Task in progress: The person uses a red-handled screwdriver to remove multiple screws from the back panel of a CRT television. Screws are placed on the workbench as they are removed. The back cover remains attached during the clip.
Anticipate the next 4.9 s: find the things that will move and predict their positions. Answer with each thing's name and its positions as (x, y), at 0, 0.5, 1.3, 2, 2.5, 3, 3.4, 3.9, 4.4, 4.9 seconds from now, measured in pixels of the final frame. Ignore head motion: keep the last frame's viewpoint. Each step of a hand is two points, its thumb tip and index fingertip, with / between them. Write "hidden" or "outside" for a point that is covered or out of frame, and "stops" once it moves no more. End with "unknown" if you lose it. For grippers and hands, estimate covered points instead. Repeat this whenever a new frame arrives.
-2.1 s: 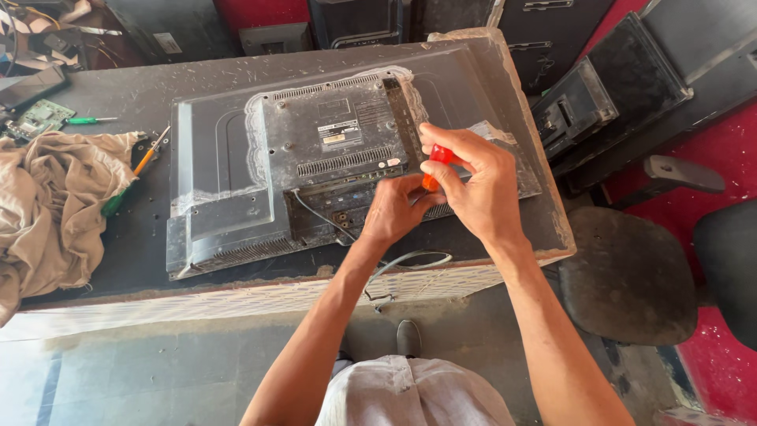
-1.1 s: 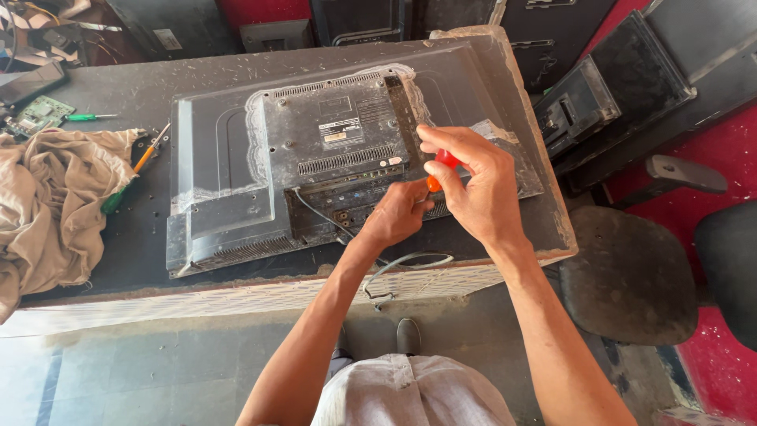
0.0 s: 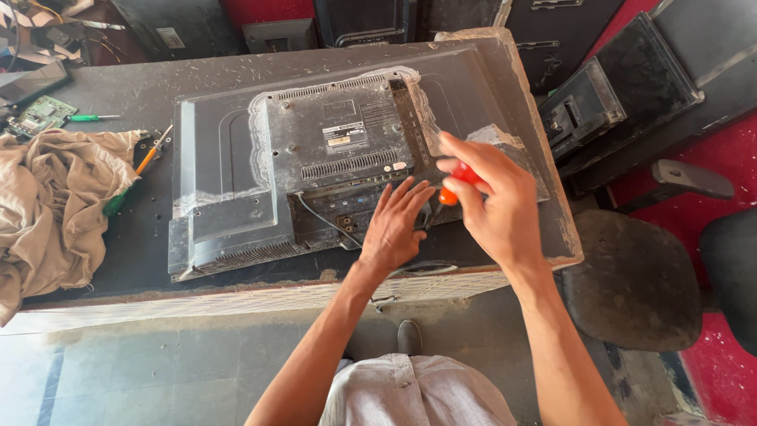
red-handled screwdriver: (454, 189) (501, 264) (592, 112) (669, 80) (660, 48) (734, 84) (729, 161) outside outside (597, 156)
left hand: (421, 234)/(432, 190) (422, 263)/(423, 226) unknown
right hand: (453, 179)/(447, 138) (513, 256)/(528, 227) (608, 113)/(628, 89) (693, 90)/(733, 55) (694, 52)/(736, 13) outside outside outside outside (577, 132)/(628, 39)

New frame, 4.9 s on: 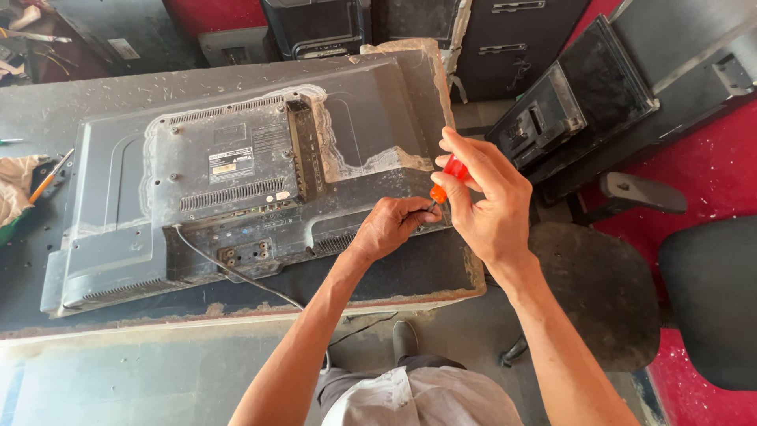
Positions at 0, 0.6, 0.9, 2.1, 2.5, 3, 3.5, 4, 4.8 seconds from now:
red-handled screwdriver: (444, 188) (447, 175) (457, 159) (471, 129) (474, 122) (474, 110) (485, 110) (497, 95) (528, 89)
left hand: (430, 217)/(434, 210) (437, 205)/(439, 201) (446, 197)/(453, 190) (463, 171)/(463, 157) (463, 167)/(463, 156) (465, 162)/(453, 148) (471, 156)/(464, 148) (469, 164)/(472, 136) (333, 150)/(330, 134)
right hand: (438, 173)/(446, 131) (437, 162)/(434, 133) (443, 153)/(445, 106) (460, 122)/(465, 78) (461, 120)/(467, 75) (463, 109)/(466, 67) (472, 109)/(475, 52) (492, 87)/(496, 28) (525, 78)/(530, 35)

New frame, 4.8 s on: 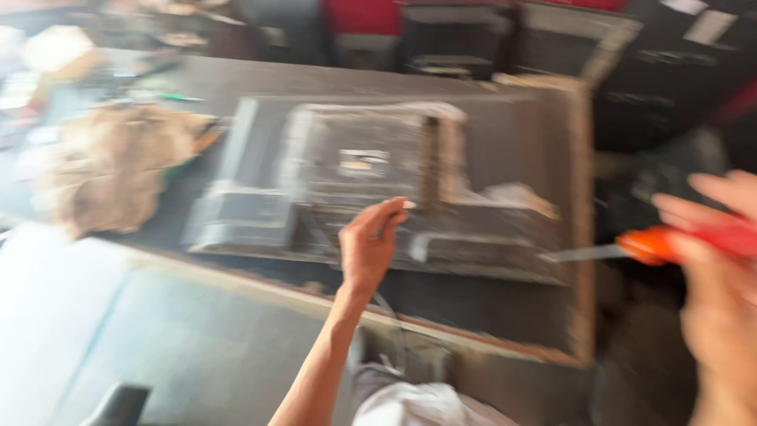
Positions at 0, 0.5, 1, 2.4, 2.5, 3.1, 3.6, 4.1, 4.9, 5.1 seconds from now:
red-handled screwdriver: (651, 246) (654, 245) (657, 244) (570, 204) (572, 203) (576, 204) (585, 185) (592, 182) (588, 181) (598, 191)
left hand: (398, 214)/(399, 199) (197, 212)/(192, 202) (267, 179)/(269, 158) (545, 235)/(550, 228) (544, 233)/(549, 229) (554, 233)/(557, 226) (550, 220)/(558, 220) (561, 227)/(569, 219) (563, 224)/(568, 220) (568, 229)/(563, 213)

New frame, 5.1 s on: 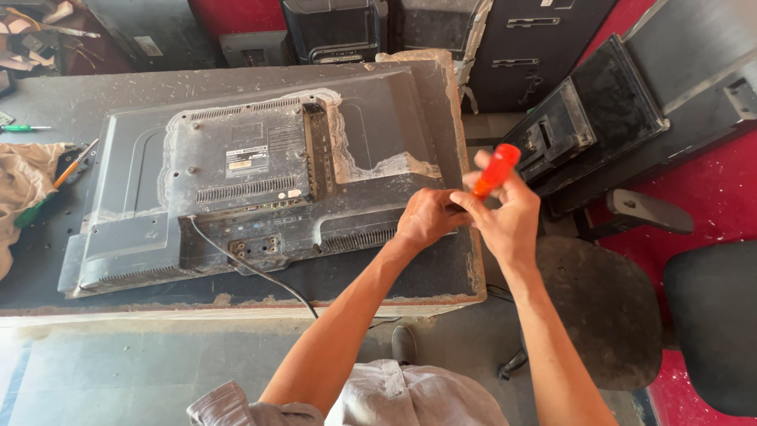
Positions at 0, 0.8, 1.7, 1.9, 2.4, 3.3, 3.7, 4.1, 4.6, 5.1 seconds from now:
red-handled screwdriver: (486, 183) (506, 203) (583, 215) (600, 219) (582, 199) (547, 161) (467, 152) (458, 149) stops
left hand: (473, 218)/(467, 205) (459, 241)/(456, 239) (462, 251)/(461, 248) (468, 238)/(465, 240) (110, 267)/(111, 257) (320, 212)/(328, 189) (454, 191)/(455, 178) (438, 185)/(440, 176) (440, 189)/(444, 177) (450, 185)/(451, 177)
right hand: (454, 195)/(481, 155) (483, 208)/(496, 189) (546, 217)/(584, 182) (557, 218)/(598, 187) unknown

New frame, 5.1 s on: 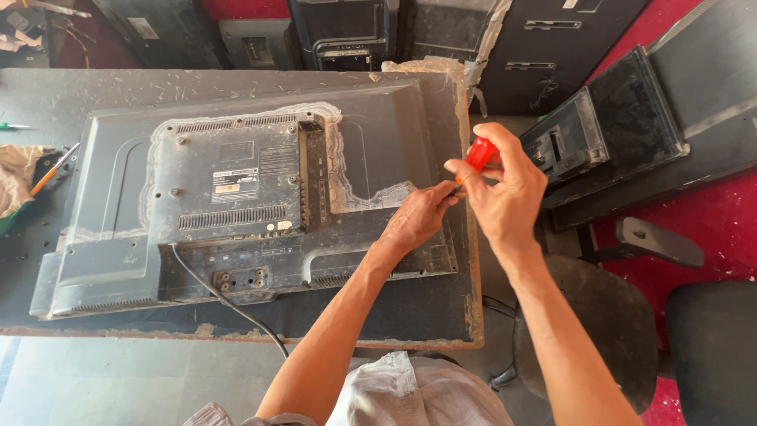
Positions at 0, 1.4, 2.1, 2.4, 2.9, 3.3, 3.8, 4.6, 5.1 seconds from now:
red-handled screwdriver: (472, 164) (469, 157) (494, 159) (490, 160) (497, 162) (492, 158) (490, 156) (491, 153) (495, 151)
left hand: (456, 198)/(458, 189) (461, 191)/(456, 189) (479, 189)/(481, 180) (473, 182)/(489, 176) (488, 181)/(487, 182) (473, 185)/(478, 187) (476, 186)/(481, 184) (478, 193)/(472, 187) (482, 198)/(472, 186)
right hand: (450, 161)/(482, 126) (500, 125)/(481, 131) (490, 138)/(494, 96) (490, 144)/(501, 96) (481, 142)/(510, 92) (479, 147)/(504, 97) (483, 143)/(495, 102) (476, 149)/(511, 92) (477, 154)/(514, 98)

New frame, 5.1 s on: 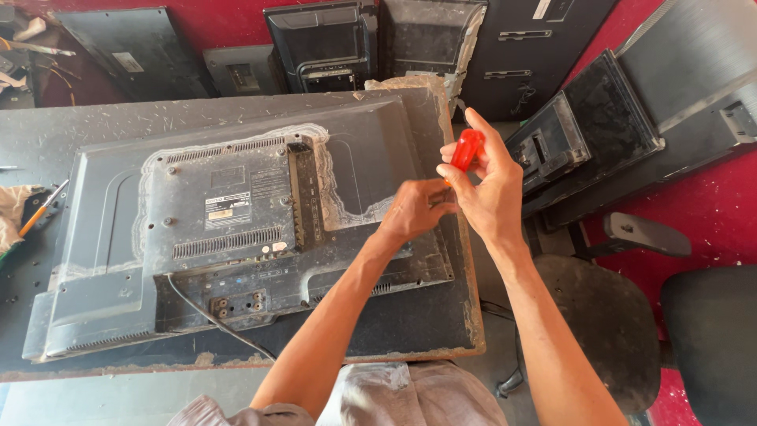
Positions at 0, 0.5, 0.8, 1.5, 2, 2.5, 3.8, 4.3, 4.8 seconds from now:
red-handled screwdriver: (459, 163) (463, 171) (474, 177) (449, 187) (435, 174) (432, 176) (434, 171) (430, 171) (423, 161)
left hand: (455, 208)/(445, 198) (438, 226)/(435, 220) (437, 227)/(434, 224) (355, 188)/(356, 181) (424, 206)/(424, 194) (425, 206)/(423, 198) (430, 198)/(434, 187) (433, 203)/(426, 194) (432, 202)/(418, 190)
right hand: (443, 167)/(471, 112) (456, 166)/(482, 105) (473, 158)/(493, 113) (451, 167)/(472, 125) (427, 154)/(440, 111) (422, 156)/(434, 109) (429, 151)/(427, 107) (418, 155)/(421, 107) (410, 180)/(421, 145)

